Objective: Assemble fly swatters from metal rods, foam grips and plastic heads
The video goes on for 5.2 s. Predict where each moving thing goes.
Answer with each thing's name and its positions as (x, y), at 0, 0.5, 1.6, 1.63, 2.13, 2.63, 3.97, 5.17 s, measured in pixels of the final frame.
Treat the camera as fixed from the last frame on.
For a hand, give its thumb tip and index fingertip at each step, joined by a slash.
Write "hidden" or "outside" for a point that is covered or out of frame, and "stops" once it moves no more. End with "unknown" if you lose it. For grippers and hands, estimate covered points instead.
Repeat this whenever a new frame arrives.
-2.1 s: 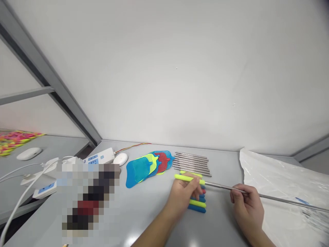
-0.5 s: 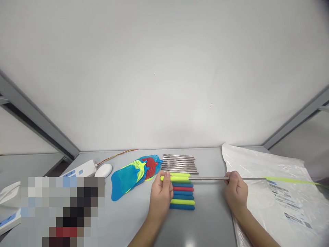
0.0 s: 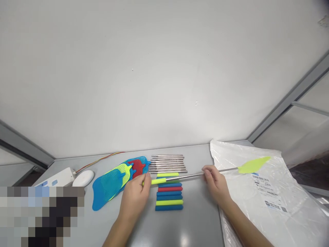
neon green fly swatter: (206, 174) (184, 173) (194, 181) (194, 180) (188, 174) (183, 174) (204, 176) (203, 184)
left hand: (150, 175)/(145, 189) (124, 169)/(123, 183) (173, 188)/(170, 194) (172, 187)/(168, 193) (164, 182)/(159, 191) (158, 177)/(158, 184) (208, 221)/(205, 197) (132, 183)/(128, 165)
right hand: (206, 171)/(203, 172) (206, 170)/(208, 173) (197, 178)/(198, 184) (197, 178)/(197, 181) (206, 173)/(209, 164) (209, 166)/(205, 164) (201, 172)/(204, 164) (195, 183)/(195, 183)

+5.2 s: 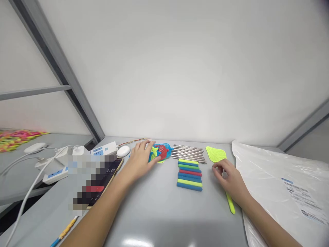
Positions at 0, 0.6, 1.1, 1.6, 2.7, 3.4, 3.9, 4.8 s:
telescopic metal rod: hidden hidden hidden (187, 147) (187, 170) (195, 164) (195, 164) (188, 172)
blue plastic swatter head: (140, 157) (140, 157) (140, 157) (140, 157) (142, 159) (165, 165) (163, 166) (157, 190)
left hand: (159, 157)/(157, 144) (161, 168)/(160, 152) (173, 177)/(174, 169) (162, 163)/(163, 160) (149, 168)/(149, 148) (172, 177)/(178, 156) (169, 177)/(175, 156) (175, 181)/(175, 169)
right hand: (214, 170)/(214, 171) (205, 166)/(203, 167) (208, 160)/(206, 159) (195, 146)/(193, 150) (198, 170)/(197, 168) (207, 166)/(205, 165) (206, 167)/(207, 167) (199, 174)/(200, 172)

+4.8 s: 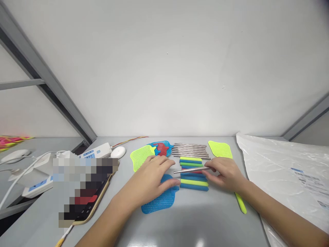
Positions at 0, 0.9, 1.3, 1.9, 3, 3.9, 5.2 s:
telescopic metal rod: (192, 170) (176, 163) (175, 164) (168, 163) (179, 172) (179, 165) (177, 166)
blue foam grip: (194, 187) (194, 187) (195, 191) (206, 168) (206, 173) (204, 167) (198, 170)
left hand: (179, 183)/(177, 168) (160, 156)/(150, 169) (158, 156)/(149, 169) (155, 153)/(145, 167) (179, 174)/(174, 176) (172, 167)/(172, 167) (169, 164)/(169, 168)
right hand: (205, 171)/(206, 169) (197, 189)/(197, 183) (195, 193)/(196, 190) (207, 172)/(204, 167) (204, 176)/(203, 173) (206, 170)/(208, 162) (211, 171)/(220, 181)

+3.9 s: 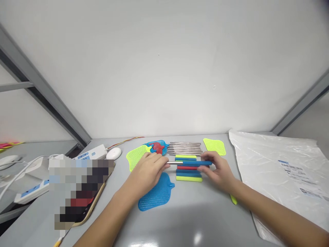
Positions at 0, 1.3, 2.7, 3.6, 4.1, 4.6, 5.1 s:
telescopic metal rod: (174, 163) (172, 164) (176, 166) (182, 169) (173, 162) (175, 163) (176, 162)
left hand: (167, 165)/(167, 165) (164, 163)/(164, 166) (170, 166)/(167, 170) (179, 166)/(175, 175) (171, 159)/(167, 165) (173, 161)/(170, 166) (173, 161)/(171, 165)
right hand: (200, 166)/(202, 158) (204, 167)/(213, 176) (196, 171)/(196, 169) (196, 173)/(200, 175) (203, 166)/(204, 169) (201, 167)/(210, 175) (202, 165)/(212, 172)

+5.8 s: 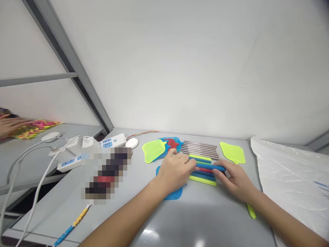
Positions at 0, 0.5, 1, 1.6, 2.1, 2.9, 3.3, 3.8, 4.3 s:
telescopic metal rod: (194, 165) (197, 168) (197, 169) (203, 172) (205, 163) (204, 175) (206, 174) (203, 179) (203, 179)
blue plastic swatter head: (169, 183) (169, 183) (169, 183) (168, 186) (169, 185) (169, 190) stops
blue foam grip: (211, 167) (212, 171) (212, 172) (225, 176) (224, 169) (227, 178) (228, 178) hidden hidden
left hand: (196, 166)/(191, 167) (203, 173)/(193, 175) (204, 174)/(192, 175) (186, 177)/(178, 171) (180, 200)/(181, 173) (191, 183)/(180, 176) (186, 168)/(177, 176) (188, 168)/(178, 177) (189, 167)/(179, 174)
right hand: (214, 171)/(214, 171) (207, 175)/(202, 170) (207, 175)/(201, 170) (213, 174)/(219, 178) (216, 170)/(212, 167) (213, 178)/(209, 172) (214, 177)/(210, 172) (211, 181)/(207, 176) (209, 182)/(206, 177)

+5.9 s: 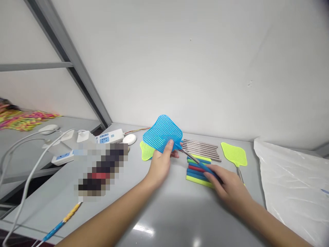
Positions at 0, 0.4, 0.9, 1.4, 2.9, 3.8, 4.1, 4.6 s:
telescopic metal rod: (194, 158) (193, 156) (200, 150) (203, 155) (182, 159) (194, 165) (193, 167) (186, 162)
blue plastic swatter head: (162, 134) (164, 132) (173, 122) (169, 127) (156, 119) (160, 111) (162, 115) (151, 105)
blue foam grip: (212, 174) (211, 171) (217, 168) (222, 172) (205, 196) (234, 232) (231, 232) (228, 236)
left hand: (172, 140)/(178, 144) (176, 139)/(180, 146) (187, 129)/(192, 138) (189, 146)/(194, 157) (173, 141)/(180, 148) (196, 161)/(202, 171) (193, 160)/(200, 171) (180, 146)/(187, 152)
right hand: (208, 175)/(203, 168) (209, 174)/(203, 171) (213, 169)/(208, 167) (220, 173)/(213, 167) (201, 201)/(205, 209) (210, 190)/(206, 201) (205, 186)/(206, 202) (202, 193)/(206, 207)

